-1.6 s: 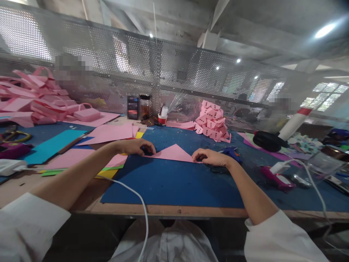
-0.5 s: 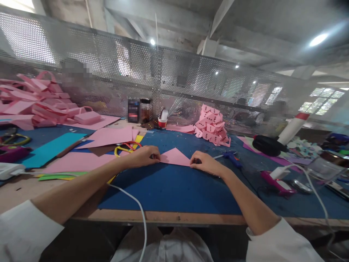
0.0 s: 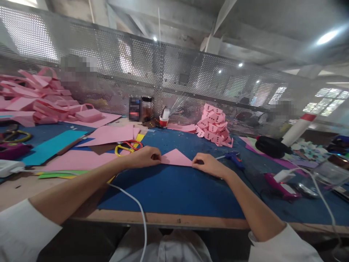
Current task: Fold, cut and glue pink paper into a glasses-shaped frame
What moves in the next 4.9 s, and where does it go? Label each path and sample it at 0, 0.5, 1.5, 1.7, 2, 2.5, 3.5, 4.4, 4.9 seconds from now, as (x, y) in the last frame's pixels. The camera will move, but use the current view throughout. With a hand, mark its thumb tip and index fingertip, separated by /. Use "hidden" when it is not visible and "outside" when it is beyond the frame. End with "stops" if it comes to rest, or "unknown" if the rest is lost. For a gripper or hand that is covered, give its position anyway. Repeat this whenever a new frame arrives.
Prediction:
left hand: (159, 161)/(160, 162) (160, 160)/(160, 160) (166, 162)/(167, 162) (168, 161)/(167, 162) stops
right hand: (193, 165)/(193, 166) (193, 163)/(193, 164) (184, 163)/(183, 164) (181, 163)/(182, 164) (180, 163)/(180, 163) (177, 163)/(179, 163) (176, 161)/(179, 163) (176, 163)/(179, 163) (179, 163)/(179, 163)

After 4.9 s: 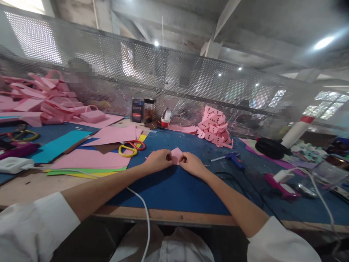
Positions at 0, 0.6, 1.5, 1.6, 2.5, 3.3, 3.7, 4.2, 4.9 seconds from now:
left hand: (171, 160)/(170, 161) (170, 160)/(170, 160) (169, 161)/(170, 161) (168, 161)/(170, 161) (164, 161)/(170, 161) (166, 160)/(170, 160) (169, 162)/(170, 160) (165, 161)/(170, 160) (162, 162)/(170, 160)
right hand: (181, 162)/(180, 162) (184, 163)/(181, 162) (186, 165)/(180, 162) (187, 165)/(180, 163) (189, 164)/(182, 162) (189, 163)/(183, 160) (187, 164)/(184, 161) (189, 165)/(183, 161) (193, 165)/(184, 162)

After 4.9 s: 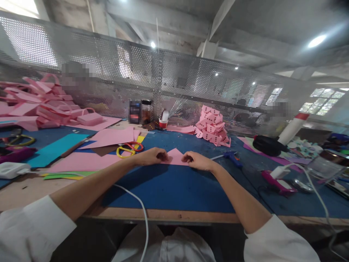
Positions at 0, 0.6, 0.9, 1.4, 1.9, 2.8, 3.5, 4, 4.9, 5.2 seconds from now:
left hand: (160, 162)/(168, 161) (158, 163)/(167, 161) (161, 161)/(167, 161) (160, 161)/(168, 160) (157, 161)/(167, 159) (159, 162)/(167, 160) (152, 162)/(164, 161) (147, 161)/(158, 162) (146, 161)/(156, 162) (155, 160)/(159, 160)
right hand: (192, 165)/(182, 161) (194, 165)/(183, 162) (188, 163)/(182, 161) (190, 163)/(182, 161) (193, 164)/(184, 161) (190, 165)/(183, 161) (195, 165)/(184, 161) (196, 165)/(186, 163) (199, 166)/(188, 163) (190, 163)/(187, 162)

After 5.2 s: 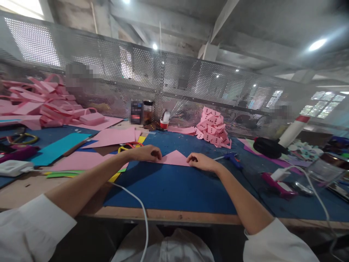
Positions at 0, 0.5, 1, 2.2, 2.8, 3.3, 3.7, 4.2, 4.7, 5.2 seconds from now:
left hand: (156, 161)/(160, 161) (156, 161)/(160, 160) (149, 161)/(159, 160) (146, 161)/(155, 159) (164, 164)/(165, 163) (163, 161)/(165, 162) stops
right hand: (191, 164)/(188, 163) (195, 165)/(188, 162) (199, 165)/(190, 163) (193, 166)/(191, 164) (189, 166)/(188, 165) (190, 164)/(189, 164) (190, 164)/(190, 165) (189, 164)/(190, 163) (190, 163)/(188, 164) (183, 163)/(182, 163)

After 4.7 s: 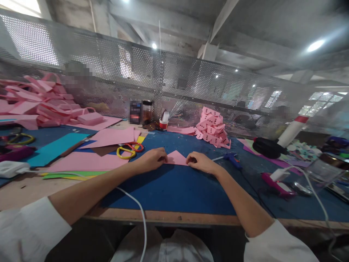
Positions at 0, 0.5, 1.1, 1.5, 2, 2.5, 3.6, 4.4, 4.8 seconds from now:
left hand: (164, 160)/(167, 163) (164, 161)/(166, 162) (171, 161)/(167, 162) (172, 161)/(168, 162) (169, 161)/(167, 161) (167, 161)/(167, 161) (174, 160)/(167, 161) (167, 160)/(166, 160) (166, 160)/(166, 160)
right hand: (190, 164)/(187, 164) (182, 163)/(181, 163) (175, 162)/(180, 163) (177, 163)/(180, 163) (181, 164)/(180, 163) (186, 164)/(182, 164) (177, 162)/(182, 161) (188, 164)/(185, 162) (190, 164)/(187, 162)

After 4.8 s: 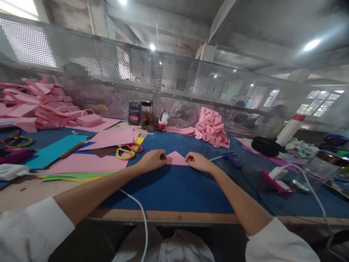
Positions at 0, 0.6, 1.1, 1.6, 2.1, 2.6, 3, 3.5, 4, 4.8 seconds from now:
left hand: (165, 160)/(165, 160) (165, 161)/(166, 161) (162, 162)/(165, 161) (157, 162)/(164, 161) (152, 161)/(162, 161) (164, 160)/(164, 161) (167, 160)/(164, 160) (157, 162)/(164, 160) (153, 162)/(161, 161) (154, 161)/(157, 161)
right hand: (189, 163)/(186, 162) (190, 165)/(186, 162) (194, 165)/(186, 163) (196, 166)/(187, 163) (197, 165)/(187, 163) (187, 163)/(186, 162) (187, 163)/(186, 162) (194, 164)/(187, 162) stops

